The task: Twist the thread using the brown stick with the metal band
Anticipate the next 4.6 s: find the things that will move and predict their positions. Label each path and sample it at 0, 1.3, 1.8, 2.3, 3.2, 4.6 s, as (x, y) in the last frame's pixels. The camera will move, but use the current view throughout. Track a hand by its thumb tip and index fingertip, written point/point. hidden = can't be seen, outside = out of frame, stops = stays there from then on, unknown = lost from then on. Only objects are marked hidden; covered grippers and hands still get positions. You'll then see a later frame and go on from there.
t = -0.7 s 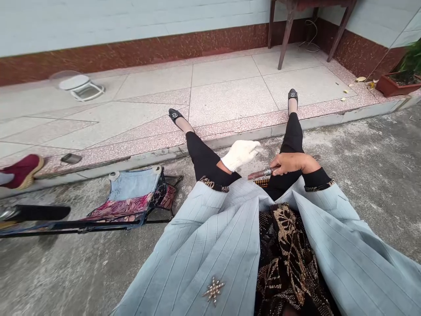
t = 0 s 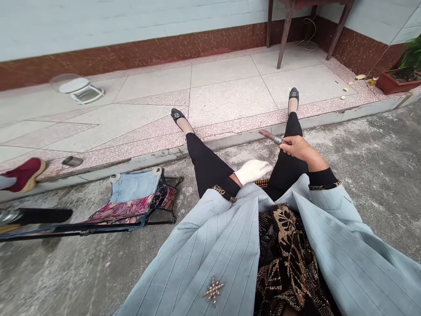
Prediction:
brown stick with metal band: (284, 142) (288, 139) (280, 163) (276, 148) stops
left hand: (271, 166)/(265, 171) (263, 164)/(258, 166) (266, 153)/(263, 154) (271, 154)/(268, 166) unknown
right hand: (279, 146)/(281, 150) (284, 143)/(288, 147) (278, 168)/(282, 170) (273, 152)/(280, 156) (275, 158)/(276, 160) (274, 155)/(275, 158)

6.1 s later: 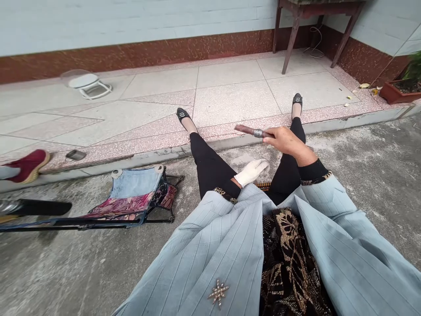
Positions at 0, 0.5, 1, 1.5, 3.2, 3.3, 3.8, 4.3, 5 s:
brown stick with metal band: (267, 134) (274, 151) (281, 132) (281, 117) (279, 142) (277, 134) (283, 122) (279, 152) (284, 140)
left hand: (269, 162)/(267, 171) (262, 155)/(257, 167) (264, 129)/(275, 142) (264, 139)/(269, 137) (267, 146)/(268, 149) (271, 148)/(271, 153) (267, 155)/(270, 159) (266, 145)/(267, 149) (267, 154)/(268, 157)
right hand: (264, 138)/(264, 140) (272, 154)/(271, 153) (279, 141)/(281, 144) (275, 125)/(282, 127) (277, 149)/(276, 150) (276, 141)/(277, 143) (280, 128)/(280, 127) (283, 159)/(279, 161) (281, 144)/(282, 143)

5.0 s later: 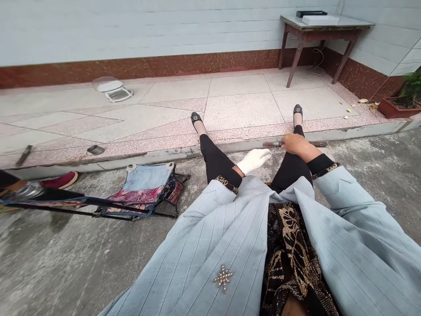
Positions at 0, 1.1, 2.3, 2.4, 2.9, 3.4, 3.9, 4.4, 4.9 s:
brown stick with metal band: (285, 144) (293, 123) (279, 128) (282, 134) (287, 124) (288, 124) (278, 159) (285, 130) (281, 159)
left hand: (270, 155)/(270, 158) (268, 150)/(270, 155) (274, 148)/(273, 154) (274, 149)/(272, 155) (272, 145)/(273, 154) (265, 153)/(264, 160) (259, 142)/(260, 147) (275, 158)/(275, 165) (269, 149)/(270, 152)
right hand: (282, 147)/(284, 147) (291, 127)/(292, 128) (278, 134)/(279, 136) (280, 138)/(282, 140) (285, 131)/(287, 135) (286, 129)/(286, 130) (281, 164)/(278, 165) (283, 134)/(284, 137) (281, 162)/(282, 163)

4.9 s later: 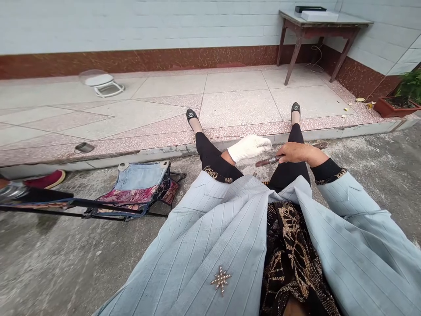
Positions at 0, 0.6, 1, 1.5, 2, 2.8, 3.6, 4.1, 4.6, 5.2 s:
brown stick with metal band: (280, 158) (289, 121) (285, 131) (278, 154) (278, 138) (279, 149) (284, 122) (282, 141) (275, 159) (281, 131)
left hand: (268, 148)/(268, 151) (271, 162)/(268, 168) (265, 159)/(265, 164) (261, 135)/(263, 140) unknown
right hand: (280, 162)/(281, 162) (287, 127)/(288, 131) (283, 134)/(284, 134) (278, 157)/(279, 159) (277, 144)/(276, 146) (279, 152)/(280, 151) (282, 128)/(283, 130) (280, 143)/(282, 142) (277, 162)/(276, 164) (278, 135)/(280, 136)

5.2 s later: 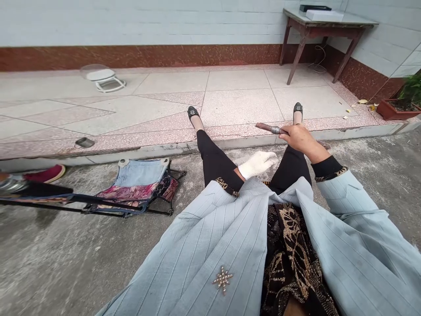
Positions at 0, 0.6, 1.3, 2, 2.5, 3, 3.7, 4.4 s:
brown stick with metal band: (283, 132) (281, 159) (271, 148) (266, 144) (268, 143) (272, 147) (277, 145) (272, 169)
left hand: (276, 160)/(274, 166) (269, 153)/(268, 159) (260, 157)/(257, 164) (258, 157)/(255, 166) (257, 160)/(256, 167) (261, 163)/(260, 166) (269, 162)/(267, 170) (265, 155)/(259, 161)
right hand: (280, 136)/(281, 136) (283, 165)/(281, 168) (268, 151)/(269, 149) (263, 146)/(264, 149) (265, 147)/(266, 150) (270, 148)/(270, 148) (275, 148)/(275, 152) (275, 171)/(273, 173)

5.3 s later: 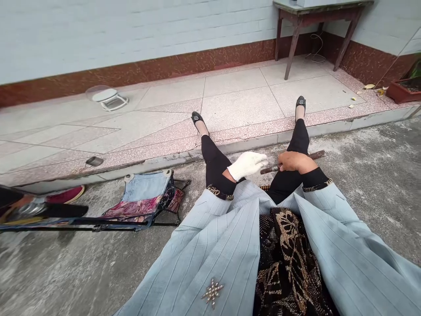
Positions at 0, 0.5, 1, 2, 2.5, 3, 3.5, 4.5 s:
brown stick with metal band: (280, 166) (277, 142) (282, 155) (279, 150) (282, 138) (280, 166) (274, 157) (276, 146)
right hand: (282, 170)/(282, 170) (276, 146)/(275, 147) (281, 159)/(282, 159) (277, 153)/(278, 153) (280, 143)/(279, 146) (281, 169)/(284, 171) (271, 163)/(272, 164) (273, 150)/(274, 154)

